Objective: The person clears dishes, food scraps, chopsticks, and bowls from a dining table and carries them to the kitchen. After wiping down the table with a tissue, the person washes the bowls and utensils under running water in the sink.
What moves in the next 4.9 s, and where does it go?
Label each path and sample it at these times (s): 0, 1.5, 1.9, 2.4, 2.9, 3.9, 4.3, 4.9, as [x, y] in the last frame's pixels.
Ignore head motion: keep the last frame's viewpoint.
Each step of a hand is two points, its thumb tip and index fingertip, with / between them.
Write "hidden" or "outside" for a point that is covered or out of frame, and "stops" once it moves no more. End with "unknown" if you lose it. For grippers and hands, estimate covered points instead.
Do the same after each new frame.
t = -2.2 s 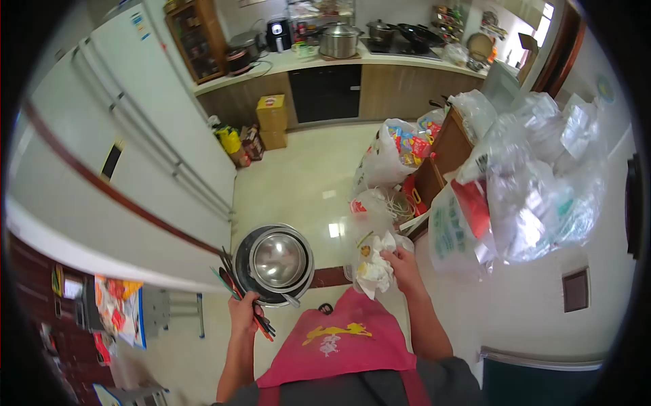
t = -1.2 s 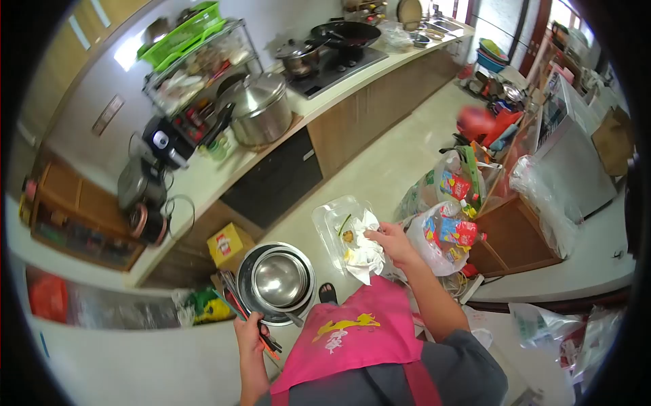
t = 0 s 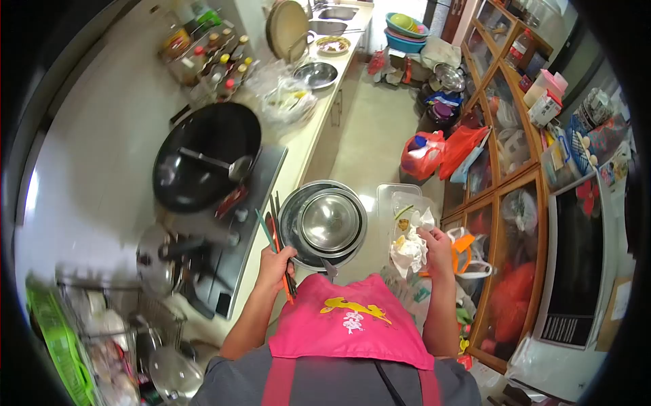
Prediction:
large steel bowl: [322, 225] [347, 7] [331, 10] [324, 33] [324, 39] stops
small steel bowl: [330, 221] [348, 5] [331, 9] [325, 31] [325, 38] stops
bunch of colored chopsticks and utensils: [279, 249] [335, 14] [321, 17] [314, 39] [316, 53] hidden hidden hidden
clear plastic container with tissues and scraps: [407, 229] [403, 14] [394, 2] outside [371, 1] [351, 5] [327, 41] [292, 89]
left hand: [295, 246]/[292, 247] [342, 11]/[340, 12] [327, 14]/[326, 15] [318, 35]/[317, 37] [318, 48]/[318, 50] [339, 42]/[334, 47] [291, 100]/[291, 103] [293, 101]/[285, 100]
right hand: [420, 228]/[417, 225] [409, 13]/[408, 15] [398, 0]/[397, 2] outside outside [354, 3]/[351, 5] [323, 37]/[324, 40] [293, 84]/[294, 88]

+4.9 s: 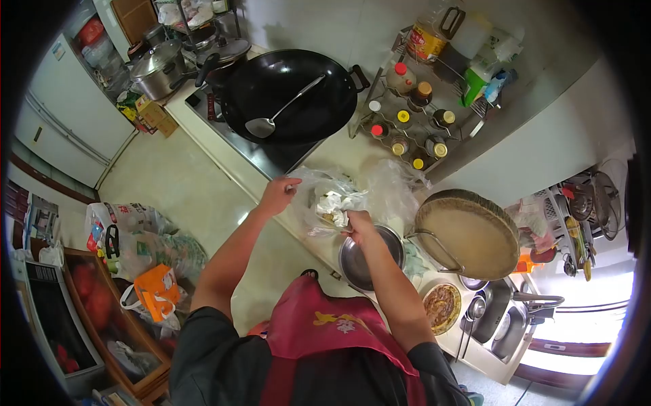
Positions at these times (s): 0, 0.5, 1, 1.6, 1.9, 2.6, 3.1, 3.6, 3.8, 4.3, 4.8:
large steel bowl: [475, 308] [475, 308] [475, 308] [475, 308] [475, 308] [475, 308] [475, 308] [468, 303] [476, 303] [471, 310] [481, 321]
clear plastic container with tissues and scraps: [336, 205] [347, 188] hidden hidden hidden hidden hidden hidden hidden hidden hidden
pair of long black chopsticks: [464, 340] [464, 340] [464, 340] [467, 337] [465, 327] [461, 316] [456, 322] stops
clear plastic bag of scraps: [323, 203] [334, 199] stops
left hand: [294, 191]/[300, 181] [326, 205]/[329, 190] [300, 225]/[298, 211] [425, 351]/[426, 344] [457, 359]/[461, 353] [458, 333]/[461, 328] [497, 316]/[493, 314] [470, 312]/[464, 311] [473, 310]/[467, 308] [485, 309]/[483, 308] [492, 311]/[483, 314]
right hand: [343, 209]/[340, 210] [352, 188]/[358, 193] [386, 270]/[389, 260] [465, 358]/[473, 356] [463, 349]/[468, 344] [520, 321]/[530, 315] [508, 308]/[508, 306] [474, 314]/[472, 314] [480, 313]/[478, 313] [471, 319]/[471, 321] [485, 324]/[484, 326]

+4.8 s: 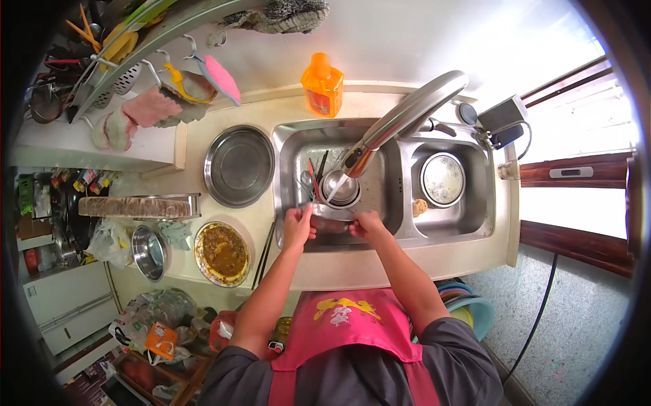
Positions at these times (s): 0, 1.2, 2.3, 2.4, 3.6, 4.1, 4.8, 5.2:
large steel bowl: [332, 219] [342, 187] [339, 185] [340, 183] [336, 206] [332, 211] [323, 192] [338, 198]
left hand: [312, 206]/[307, 215] [321, 209]/[315, 205] [310, 224]/[308, 219] [310, 222]/[306, 214] [307, 232]/[306, 227] [303, 226]/[299, 223] [310, 224]/[302, 217] [322, 224]/[322, 226]
right hand: [353, 215]/[354, 219] [359, 210]/[372, 198] [356, 208]/[365, 204] [355, 207]/[363, 205] [362, 210]/[369, 203] [361, 212]/[366, 209] [347, 211]/[353, 205] [364, 207]/[371, 200]

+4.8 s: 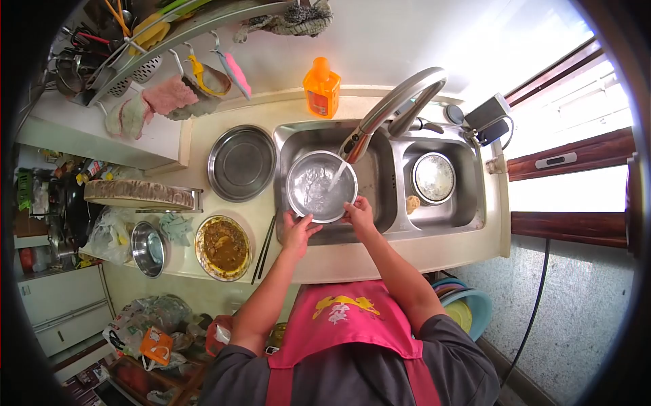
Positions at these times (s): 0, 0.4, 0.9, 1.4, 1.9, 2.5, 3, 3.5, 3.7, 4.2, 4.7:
large steel bowl: [321, 187] [336, 192] [339, 236] [438, 184] [436, 177] stops
small steel bowl: hidden hidden [341, 184] [341, 184] [341, 179] [329, 192] [320, 191] [348, 185] [361, 191] [434, 179] [433, 170]
small steel bowl: hidden hidden hidden hidden hidden hidden hidden [319, 202] [321, 200] [332, 192] [329, 193]
left hand: [310, 214]/[302, 209] [321, 215]/[321, 217] [305, 217]/[305, 209] [323, 207]/[322, 206] [330, 197]/[328, 198] [309, 204]/[302, 207] [313, 209]/[309, 213] [311, 213]/[307, 214] [312, 212]/[309, 213] [319, 206]/[316, 208] [314, 204]/[310, 207]
right hand: [344, 203]/[350, 198] [360, 197]/[366, 192] [364, 227]/[356, 228] [448, 204]/[455, 201] [428, 199]/[433, 189] [332, 216]/[331, 212] [323, 208]/[329, 200] [347, 183]/[355, 184] [371, 187]/[371, 189] [429, 187]/[431, 183] [349, 207]/[344, 206]

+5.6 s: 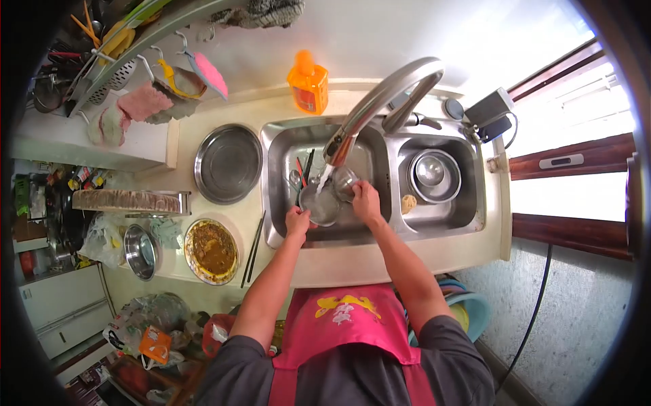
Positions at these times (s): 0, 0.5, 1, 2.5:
small steel bowl: [345, 184] [415, 166] [429, 172] [429, 172]
small steel bowl: [319, 204] [319, 197] [324, 185] [282, 183]
left hand: [309, 212]/[306, 214] [305, 207]/[303, 208] [312, 198]/[307, 199] [281, 202]/[275, 201]
right hand: [355, 185]/[357, 185] [422, 176]/[420, 176] [398, 187]/[396, 179] [338, 208]/[338, 205]

